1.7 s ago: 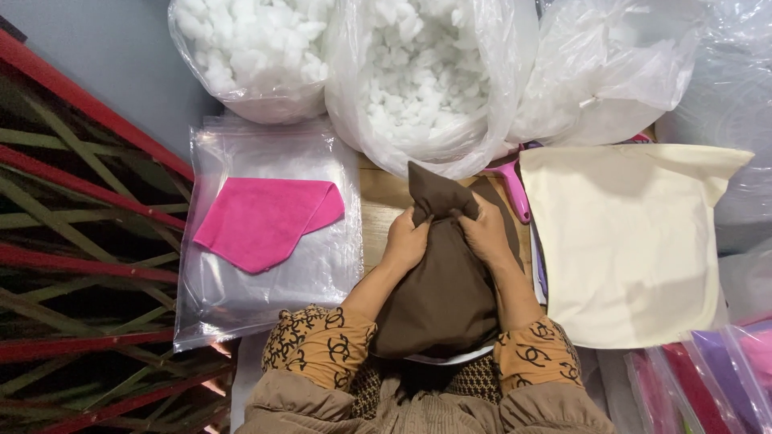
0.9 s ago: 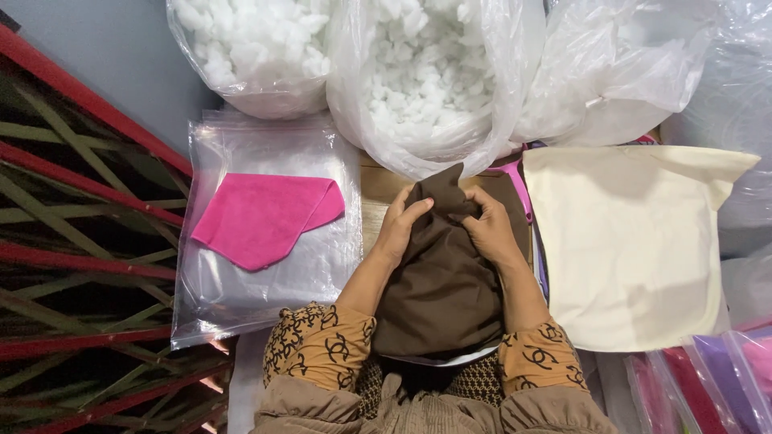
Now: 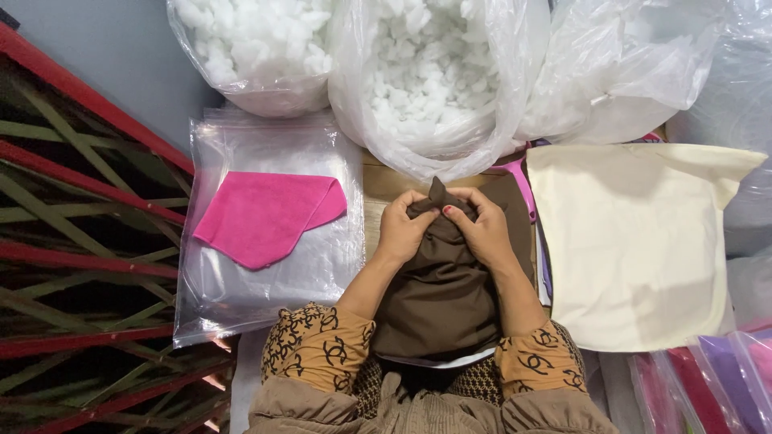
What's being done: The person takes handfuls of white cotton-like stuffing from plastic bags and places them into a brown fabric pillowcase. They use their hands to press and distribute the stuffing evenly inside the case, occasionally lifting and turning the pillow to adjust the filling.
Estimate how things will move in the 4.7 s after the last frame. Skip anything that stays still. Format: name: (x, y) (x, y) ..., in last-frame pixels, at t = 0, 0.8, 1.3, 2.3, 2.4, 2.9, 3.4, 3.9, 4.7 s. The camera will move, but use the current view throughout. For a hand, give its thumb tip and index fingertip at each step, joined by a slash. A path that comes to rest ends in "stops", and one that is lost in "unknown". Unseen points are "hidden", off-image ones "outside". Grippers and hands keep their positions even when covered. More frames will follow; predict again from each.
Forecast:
brown fabric pillowcase: (439, 282) (423, 267) (417, 272) (423, 274) (424, 274) (422, 262) (421, 237) (421, 256) (501, 386)
left hand: (437, 211)/(432, 204) (371, 218)/(340, 171) (430, 219)/(414, 221) (440, 203)/(439, 199) (439, 204)/(438, 199) (422, 273)/(408, 248) (415, 241)/(401, 219) (357, 350)/(362, 306) (197, 356)/(190, 329)
right hand: (442, 207)/(445, 193) (454, 220)/(464, 203) (450, 207)/(480, 194) (444, 223)/(460, 187) (455, 210)/(462, 187) (436, 267)/(449, 244) (440, 245)/(447, 223) (459, 351)/(472, 289) outside

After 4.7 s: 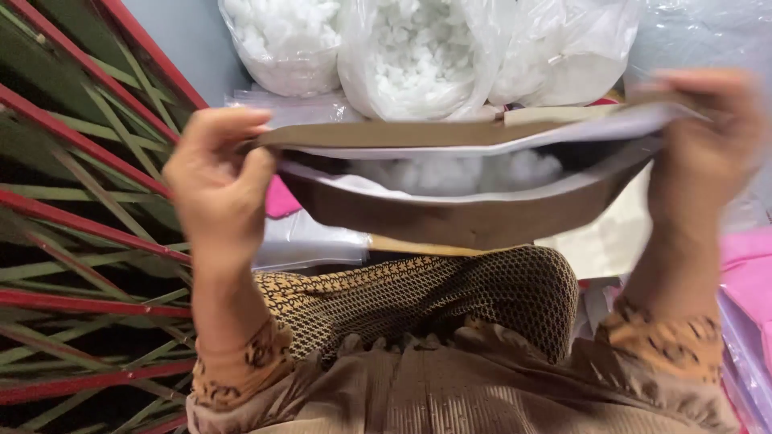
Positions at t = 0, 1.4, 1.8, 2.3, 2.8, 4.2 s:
brown fabric pillowcase: (458, 181) (410, 184) (411, 191) (404, 195) (413, 189) (420, 180)
left hand: (264, 147)/(264, 115) (402, 171)/(393, 176) (409, 159)/(397, 152) (418, 158)/(407, 142) (396, 155)/(383, 140) (354, 142)/(356, 153)
right hand: (660, 124)/(678, 83) (419, 172)/(423, 171) (422, 150)/(428, 143) (428, 139)/(450, 128) (412, 159)/(421, 139) (354, 121)/(364, 118)

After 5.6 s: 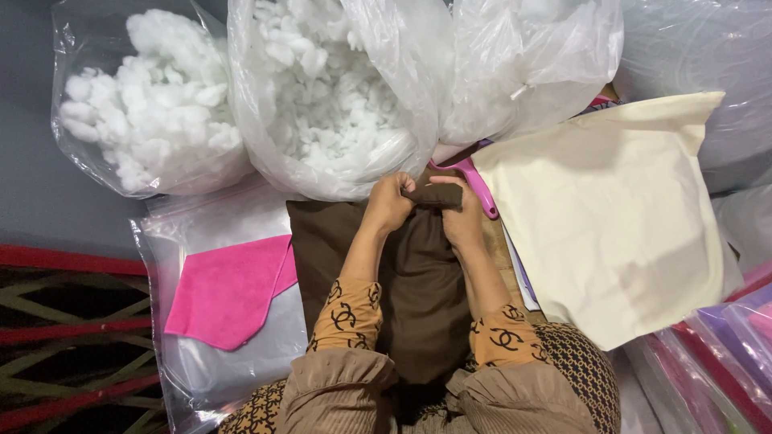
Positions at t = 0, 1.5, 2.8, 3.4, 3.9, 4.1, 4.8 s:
brown fabric pillowcase: (404, 283) (392, 278) (389, 282) (396, 274) (391, 274) (385, 277) (382, 280)
left hand: (414, 199)/(413, 198) (411, 187)/(414, 172) (425, 185)/(414, 176) (372, 235)/(347, 219) (339, 231)/(317, 218) (340, 234)/(316, 221) (397, 315)/(377, 287)
right hand: (435, 189)/(436, 174) (434, 183)/(430, 173) (437, 166)/(433, 165) (391, 224)/(397, 201) (357, 241)/(353, 222) (383, 257)/(392, 231) (397, 273)/(397, 241)

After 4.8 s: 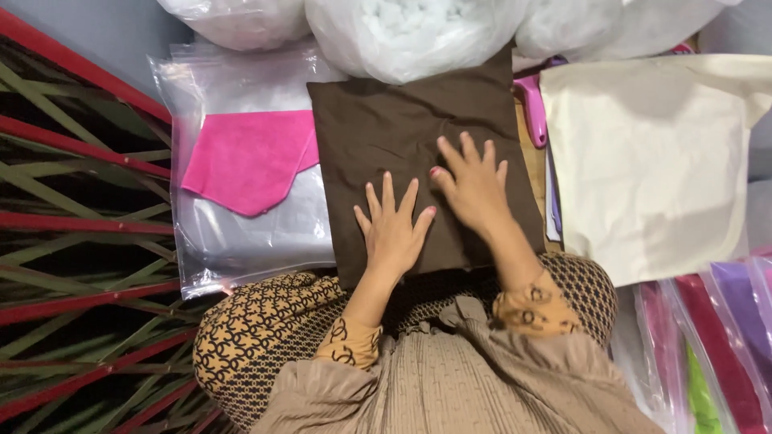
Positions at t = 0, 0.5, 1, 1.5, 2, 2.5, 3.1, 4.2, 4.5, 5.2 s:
brown fabric pillowcase: (420, 175) (429, 172) (424, 161) (430, 143) (445, 132) (433, 156) (424, 136) (471, 208) (431, 185) (453, 151)
left hand: (433, 207)/(414, 181) (413, 265)/(412, 212) (378, 231)/(377, 217) (322, 179)/(317, 155) (329, 146)/(323, 116) (282, 124)/(285, 119) (295, 180)/(317, 174) (190, 223)/(195, 229) (298, 149)/(322, 112) (289, 176)/(310, 136)
right hand: (435, 172)/(441, 141) (432, 274)/(431, 214) (493, 211)/(492, 204) (539, 149)/(538, 123) (597, 142)/(599, 100) (600, 115)/(574, 106) (571, 153)/(558, 145) outside (582, 115)/(572, 74) (629, 139)/(609, 90)

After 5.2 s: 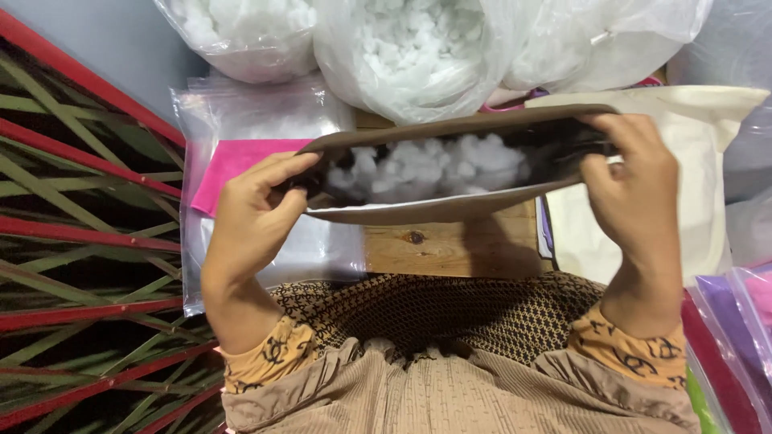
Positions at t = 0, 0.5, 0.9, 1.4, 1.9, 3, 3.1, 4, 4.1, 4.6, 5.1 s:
brown fabric pillowcase: (446, 169) (430, 202) (437, 181) (433, 186) (439, 195) (425, 178) (423, 173) (426, 173) (428, 176) (434, 202) (434, 202)
left hand: (297, 192)/(317, 156) (353, 219)/(360, 182) (353, 210)/(350, 153) (372, 222)/(367, 173) (410, 226)/(400, 182) (428, 221)/(429, 186) (412, 207)/(414, 174) (424, 197)/(417, 167) (426, 196)/(418, 167) (418, 53)/(413, 25) (402, 76)/(380, 48)
right hand: (600, 158)/(580, 116) (521, 195)/(519, 148) (523, 177)/(526, 122) (522, 185)/(513, 136) (448, 201)/(447, 155) (445, 206)/(430, 169) (436, 193)/(427, 158) (434, 198)/(432, 167) (434, 196)/(432, 170) (430, 55)/(423, 21) (404, 44)/(434, 36)

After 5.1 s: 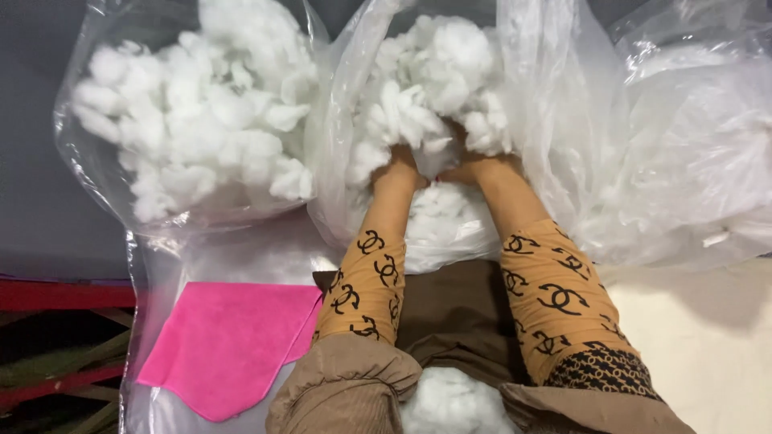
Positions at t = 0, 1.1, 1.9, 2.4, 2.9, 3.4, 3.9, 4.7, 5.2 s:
handful of white stuffing: hidden hidden hidden hidden (488, 231) (572, 427) (475, 429) hidden hidden
left hand: (425, 188)/(400, 152) (449, 279)/(436, 233) (423, 135)/(427, 125) (445, 322)/(455, 287) (443, 227)/(457, 209) (469, 418)/(465, 368) outside/(432, 422) (473, 323)/(471, 282) (483, 433)/(497, 413)
right hand: (431, 175)/(467, 156) (503, 268)/(492, 191) (503, 173)/(491, 147) (504, 284)/(494, 233) (499, 244)/(494, 214) outside/(558, 389) outside (475, 303)/(473, 282) outside/(558, 421)

